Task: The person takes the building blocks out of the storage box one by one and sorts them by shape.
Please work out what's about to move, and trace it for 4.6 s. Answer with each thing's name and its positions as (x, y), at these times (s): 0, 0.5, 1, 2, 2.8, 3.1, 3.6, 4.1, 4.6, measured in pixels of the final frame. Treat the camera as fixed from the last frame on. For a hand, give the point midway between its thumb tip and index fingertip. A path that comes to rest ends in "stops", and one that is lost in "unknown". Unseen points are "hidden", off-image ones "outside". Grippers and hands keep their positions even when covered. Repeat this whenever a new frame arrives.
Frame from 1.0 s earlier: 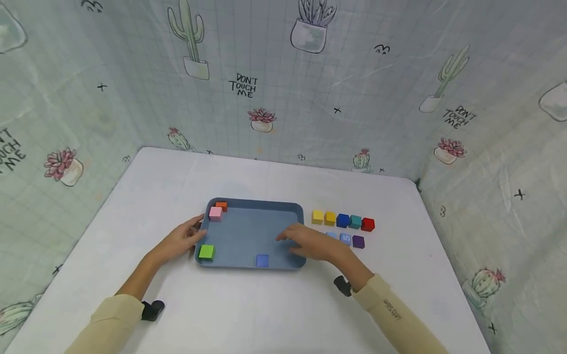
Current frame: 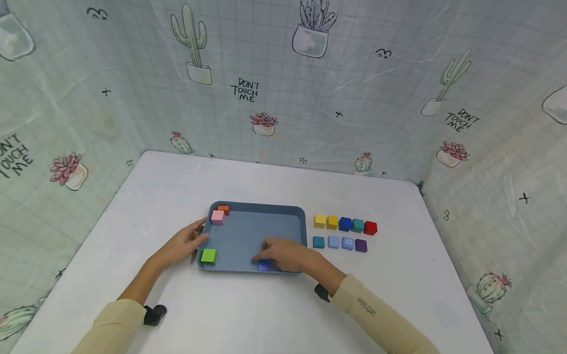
blue cube block: (264, 265) (267, 261) (268, 256) (301, 233) (340, 234) (355, 233) (373, 236) (380, 237) (375, 245)
right hand: (260, 263) (266, 262) (269, 258) (302, 236) (342, 237) (356, 237) (375, 240) (382, 242) (377, 248)

